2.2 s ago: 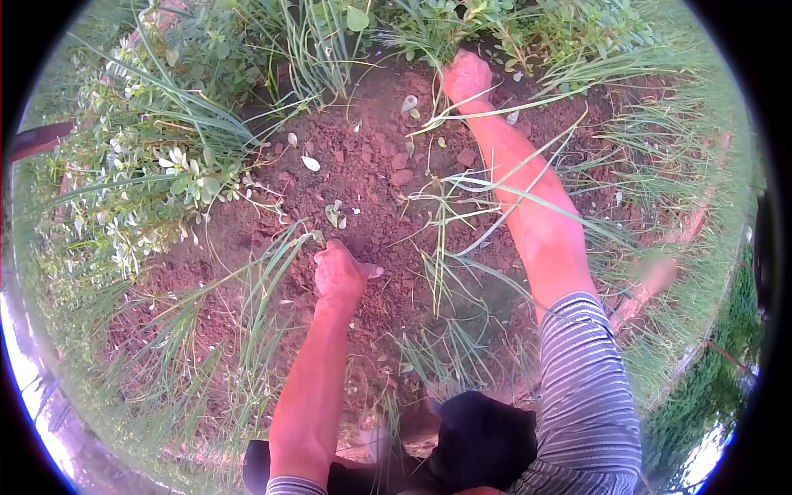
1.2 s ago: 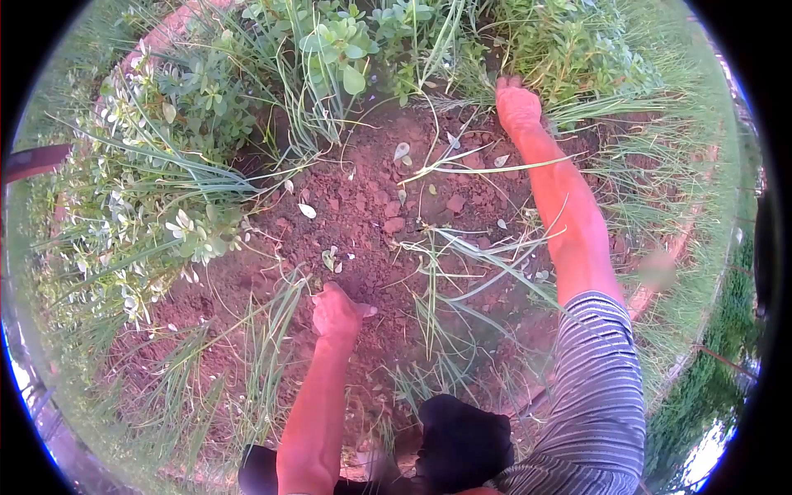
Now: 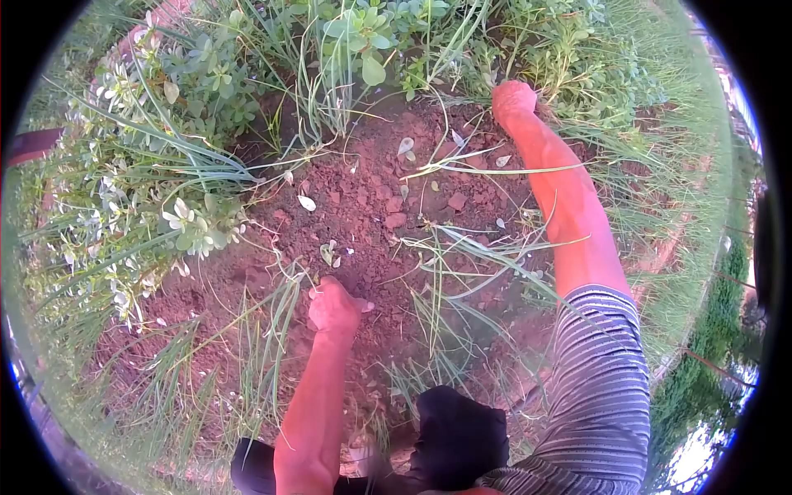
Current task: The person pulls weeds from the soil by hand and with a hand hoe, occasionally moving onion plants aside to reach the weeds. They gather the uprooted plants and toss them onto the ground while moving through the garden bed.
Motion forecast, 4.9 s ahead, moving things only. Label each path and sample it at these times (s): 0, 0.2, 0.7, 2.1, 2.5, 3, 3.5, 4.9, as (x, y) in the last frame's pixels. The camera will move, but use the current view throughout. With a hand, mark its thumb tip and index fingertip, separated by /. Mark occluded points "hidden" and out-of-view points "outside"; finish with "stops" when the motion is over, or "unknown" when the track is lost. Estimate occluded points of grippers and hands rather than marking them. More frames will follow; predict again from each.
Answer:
hand hoe with thin metal shaft: hidden hidden hidden (551, 378) (551, 378) (587, 408) (578, 209) (505, 172)
leafy green weed clump: (535, 52) (529, 56) (520, 109) hidden hidden hidden hidden hidden
left hand: (368, 306)/(329, 288) (367, 306)/(330, 294) (365, 307)/(335, 295) (336, 273)/(324, 254) (358, 305)/(337, 284) (366, 294)/(338, 287) (374, 303)/(332, 290) (380, 304)/(348, 306)
right hand: (504, 101)/(504, 100) (501, 105)/(502, 103) (484, 154)/(485, 150) (524, 452)/(526, 442) (529, 415)/(530, 410) (579, 410)/(583, 403) (578, 270)/(572, 275) (501, 220)/(503, 222)

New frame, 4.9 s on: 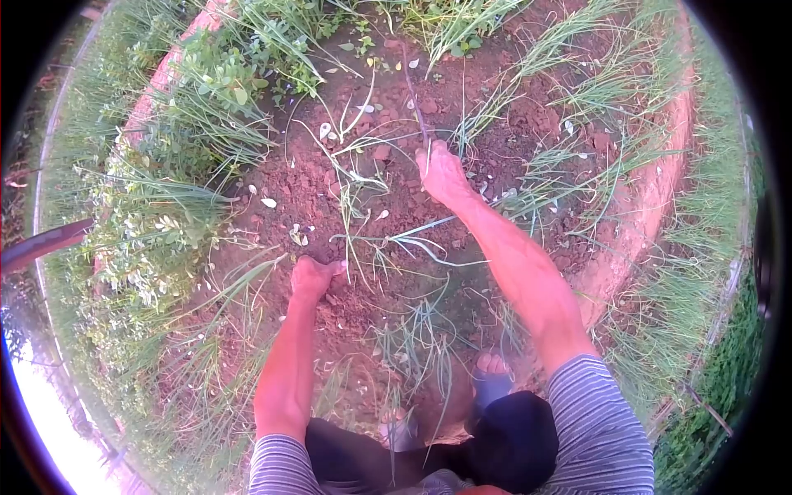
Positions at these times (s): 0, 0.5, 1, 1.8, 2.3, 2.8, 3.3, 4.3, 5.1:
hand hoe with thin metal shaft: (417, 109) (416, 111) (419, 108) (419, 98) (424, 108) (426, 121) (434, 118) (436, 125) (440, 139)
right hand: (422, 150)/(435, 152) (424, 156)/(435, 160) (425, 149)/(439, 154) (428, 127)/(434, 139) (431, 143)/(442, 148) (439, 169)/(449, 172) (449, 163)/(463, 165) (453, 170)/(468, 172) (457, 184)/(471, 183)

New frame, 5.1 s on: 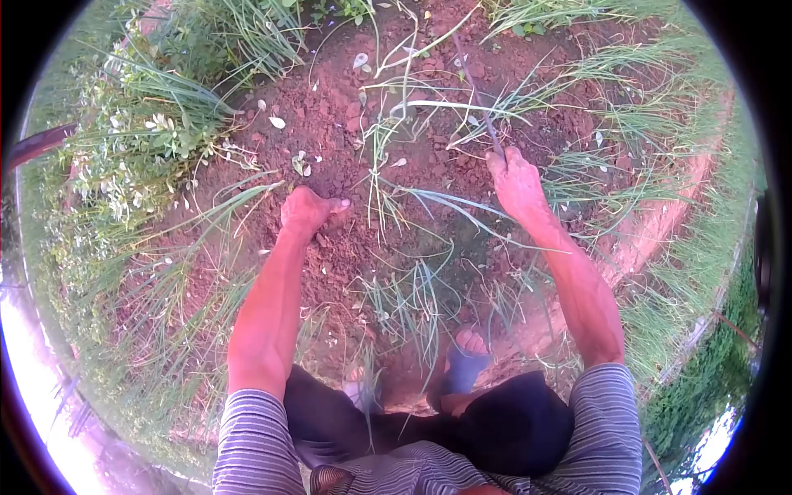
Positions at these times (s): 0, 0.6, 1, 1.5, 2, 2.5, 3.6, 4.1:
hand hoe with thin metal shaft: (480, 105) (614, 139) (536, 130) (328, 181) stops
onion plant with long thin leaves: (403, 62) (403, 62) (403, 62) (403, 62) (403, 62) (403, 62) (415, 83) (414, 78)
left hand: (344, 205)/(318, 213) (345, 207)/(317, 214) (342, 208)/(314, 205) (330, 208)/(312, 204) (323, 211)/(309, 205) stops
right hand: (494, 154)/(504, 157) (501, 206)/(503, 195) (475, 355)/(471, 340) (299, 244)/(317, 247) (473, 209)/(480, 212) (414, 118)/(412, 111) (447, 99)/(457, 102) (466, 92)/(472, 93)

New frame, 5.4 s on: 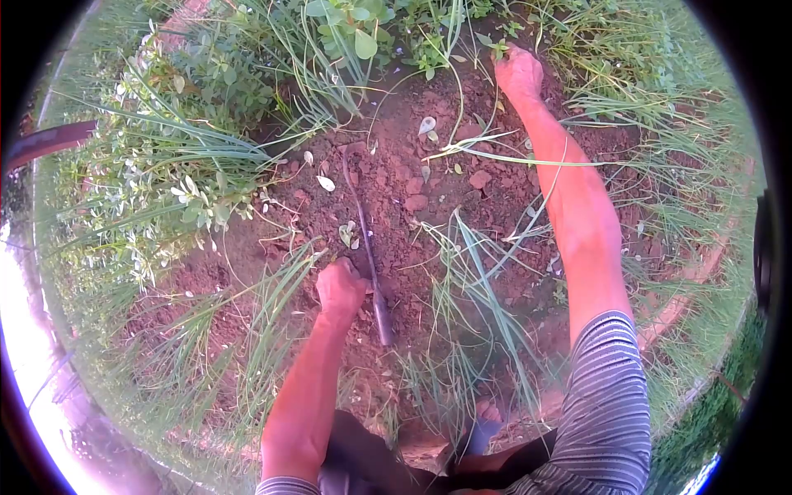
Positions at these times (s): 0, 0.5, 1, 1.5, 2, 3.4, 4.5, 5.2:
bunch of leafy weeds with small flowers: (500, 51) (435, 59) (443, 59) (415, 49) (388, 44) (370, 80) (298, 115) (275, 177)
right hand: (494, 57)/(498, 49) (437, 80)/(437, 65) (437, 69)/(445, 65) (415, 60)/(426, 57) (387, 62)/(393, 51) (377, 84)/(379, 72) (286, 150)/(291, 140) (254, 204)/(255, 194)

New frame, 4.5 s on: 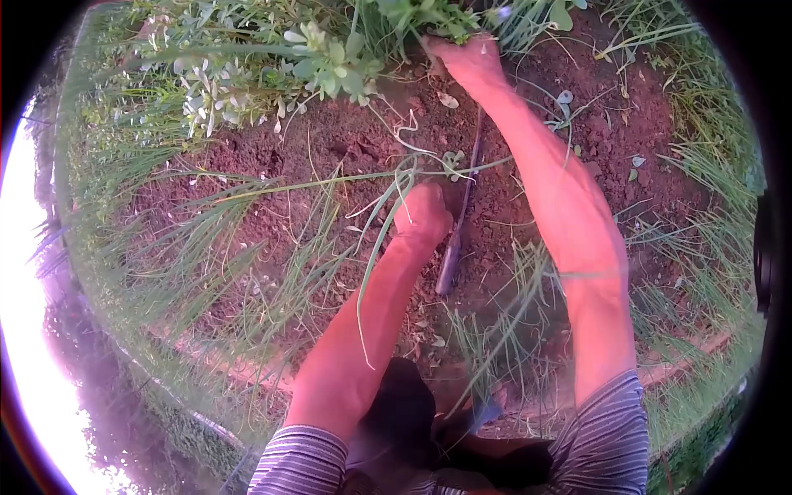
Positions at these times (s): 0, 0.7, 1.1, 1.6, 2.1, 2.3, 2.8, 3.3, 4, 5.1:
bunch of leafy weeds with small flowers: (455, 22) (408, 69) (383, 58) (402, 62) (362, 73) (345, 54) outside (446, 37) (361, 78) (519, 484)
left hand: (439, 211)/(435, 206) (437, 212)/(435, 203) (446, 200)/(441, 197) (447, 203)/(442, 198) (448, 196)/(438, 192) (453, 196)/(445, 190) (437, 213)/(436, 205) (440, 215)/(436, 205) (456, 209)/(441, 200) (457, 212)/(466, 199)
right hand: (427, 49)/(433, 43) (370, 88)/(370, 80) (353, 86)/(360, 86) (364, 88)/(369, 76) (350, 90)/(363, 83) (347, 84)/(358, 76) (309, 20)/(317, 9) (442, 79)/(447, 74) (388, 109)/(395, 100) outside/(489, 490)

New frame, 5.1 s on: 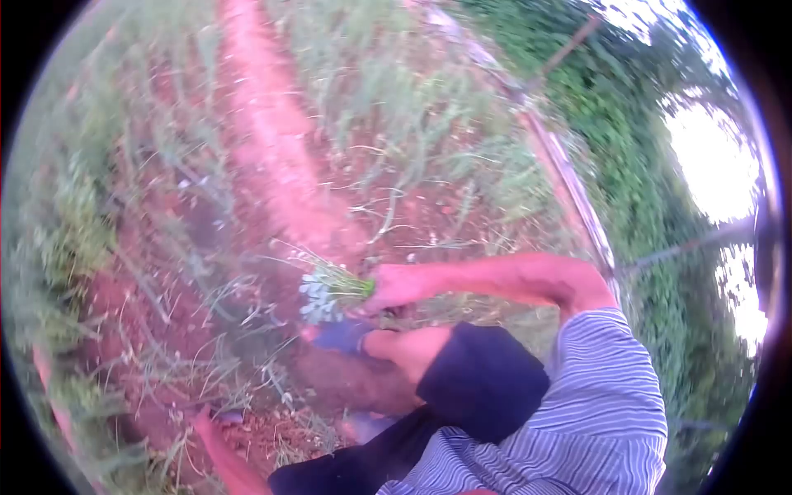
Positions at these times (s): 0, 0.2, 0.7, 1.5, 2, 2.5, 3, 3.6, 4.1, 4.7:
hand hoe with thin metal shaft: (226, 417) (226, 417) (163, 437) outside (121, 400) (145, 477) outside outside outside outside
bunch of leafy weeds with small flowers: (332, 287) (482, 164) hidden hidden hidden hidden hidden hidden hidden hidden
left hand: (207, 403)/(202, 396) (205, 410)/(203, 405) (187, 429)/(181, 421) outside (245, 456)/(229, 456) (249, 476)/(225, 473) outside outside stops
right hand: (371, 309)/(374, 308) (509, 197)/(501, 193) (514, 147)/(512, 140) (250, 480)/(238, 467) (219, 397)/(218, 393) (222, 463)/(221, 454) outside outside outside outside

